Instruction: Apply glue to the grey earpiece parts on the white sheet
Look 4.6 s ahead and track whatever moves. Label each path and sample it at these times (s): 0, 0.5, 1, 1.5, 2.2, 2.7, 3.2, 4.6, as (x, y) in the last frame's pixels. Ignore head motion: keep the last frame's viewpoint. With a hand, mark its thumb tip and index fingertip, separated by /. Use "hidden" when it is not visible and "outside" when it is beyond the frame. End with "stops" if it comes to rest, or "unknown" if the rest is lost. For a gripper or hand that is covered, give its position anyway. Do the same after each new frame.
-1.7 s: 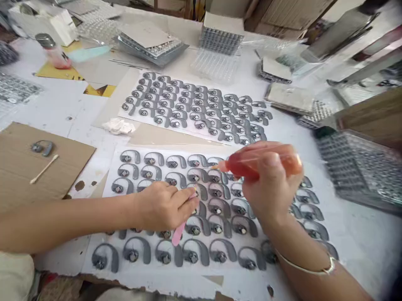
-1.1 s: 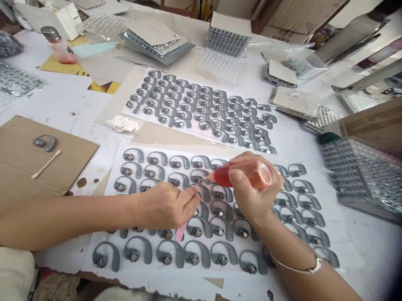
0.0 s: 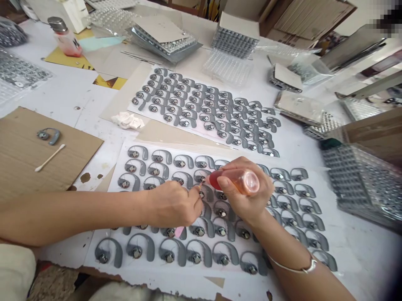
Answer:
red glue squeeze bottle: (232, 180) (233, 181) (235, 180) (236, 180) (304, 153) (278, 193) (247, 202) (241, 206)
pink-handled pick tool: (184, 222) (184, 220) (184, 220) (184, 220) (182, 213) stops
left hand: (191, 198)/(195, 197) (190, 198)/(195, 197) (190, 198)/(193, 198) (189, 198)/(194, 198) (183, 195)/(187, 198) (188, 194)/(183, 200) (187, 195)/(187, 197) (186, 195)/(188, 197)
right hand: (216, 176)/(224, 172) (216, 176)/(225, 173) (219, 175)/(226, 173) (220, 174)/(228, 173) (313, 132)/(291, 140) (276, 195)/(271, 181) (237, 199)/(245, 188) (227, 201)/(237, 193)

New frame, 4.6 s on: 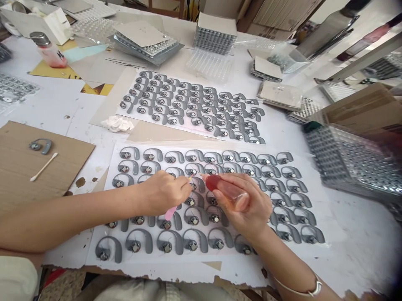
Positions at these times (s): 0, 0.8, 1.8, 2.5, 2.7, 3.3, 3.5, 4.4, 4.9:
red glue squeeze bottle: (226, 190) (225, 193) (226, 194) (228, 191) (232, 192) (228, 192) (226, 191) (271, 186) (257, 210)
pink-handled pick tool: (175, 205) (175, 200) (173, 185) (171, 181) (172, 180) (171, 179) (170, 177) (174, 177) (167, 216)
left hand: (179, 188)/(181, 190) (178, 184)/(178, 190) (183, 180)/(184, 185) (182, 179)/(184, 183) (182, 179)/(184, 183) (182, 177)/(184, 183) (182, 177)/(184, 181) (183, 177)/(186, 180) (176, 203)/(179, 204)
right hand: (214, 188)/(221, 179) (213, 191)/(220, 182) (214, 193)/(221, 183) (220, 190)/(226, 180) (223, 191)/(229, 180) (219, 190)/(225, 180) (217, 190)/(223, 180) (273, 182)/(258, 175) (241, 204)/(249, 193)

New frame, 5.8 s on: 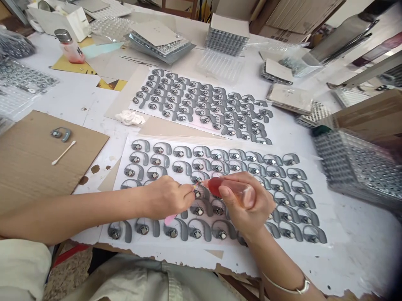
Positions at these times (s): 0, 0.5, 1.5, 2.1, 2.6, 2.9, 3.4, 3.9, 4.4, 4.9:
red glue squeeze bottle: (230, 191) (230, 190) (233, 190) (238, 194) (235, 193) (234, 193) (234, 195) (233, 198) stops
pink-handled pick tool: (177, 210) (176, 210) (176, 209) (176, 208) (176, 209) (176, 209) (176, 208) (176, 202) (175, 198) (174, 189)
left hand: (185, 194)/(185, 196) (184, 193)/(185, 196) (185, 194)/(185, 196) (182, 194)/(184, 196) (182, 193)/(185, 196) (183, 194)/(185, 195) (183, 194)/(184, 195) (182, 190)/(186, 192) (185, 188)/(190, 191) (186, 187)/(191, 189)
right hand: (219, 186)/(228, 181) (219, 184)/(228, 181) (221, 184)/(229, 183) (227, 188)/(235, 183) (224, 187)/(233, 182) (223, 187)/(232, 182) (222, 190)/(232, 185) (221, 191)/(232, 187) stops

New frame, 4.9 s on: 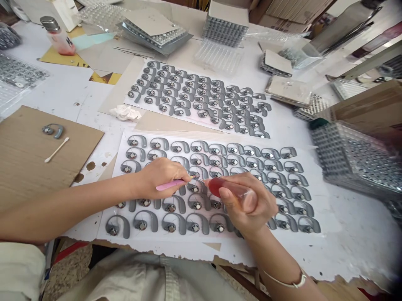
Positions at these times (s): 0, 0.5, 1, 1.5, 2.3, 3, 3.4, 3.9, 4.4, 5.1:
red glue squeeze bottle: (231, 192) (229, 192) (226, 193) (225, 194) (262, 207) (229, 206) stops
pink-handled pick tool: (172, 184) (172, 175) (172, 169) (173, 170) (167, 213) (167, 220) stops
left hand: (184, 182)/(189, 184) (184, 178)/(188, 181) (184, 176)/(187, 176) (184, 176)/(187, 175) (180, 202)/(186, 203) (179, 206)/(178, 207) (178, 205)/(178, 205) (176, 204)/(179, 205) stops
right hand: (220, 187)/(229, 182) (219, 187)/(226, 182) (215, 189)/(224, 182) (212, 191)/(222, 182) (258, 202)/(256, 195) (216, 202)/(225, 194) stops

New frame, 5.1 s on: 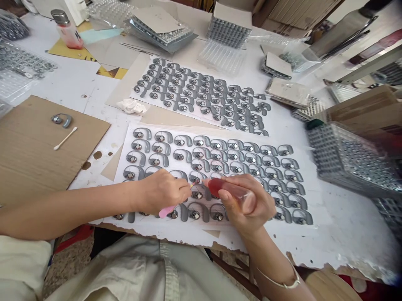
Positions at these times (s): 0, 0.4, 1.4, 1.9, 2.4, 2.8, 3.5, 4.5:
pink-handled pick tool: (171, 206) (172, 205) (171, 204) (171, 201) (172, 198) (172, 196) (172, 190) (172, 184)

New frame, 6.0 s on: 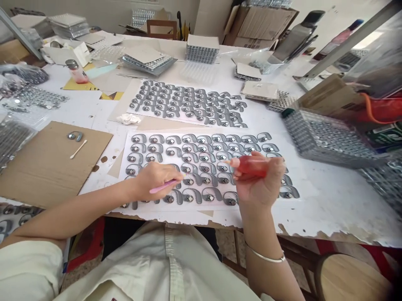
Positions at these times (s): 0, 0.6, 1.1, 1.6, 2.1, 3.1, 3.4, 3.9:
red glue squeeze bottle: (258, 166) (245, 161) (245, 164) (221, 163) (230, 163) (220, 177) (211, 179) (207, 178)
pink-handled pick tool: (165, 185) (167, 186) (168, 186) (169, 189) (165, 193) (168, 209) (169, 218) (168, 217)
right hand: (280, 158)/(251, 156) (248, 160)/(233, 159) (256, 161)/(234, 168) (236, 154)/(221, 161) (247, 156)/(227, 161) (213, 175)/(215, 170) (202, 176)/(205, 171) (196, 175)/(201, 172)

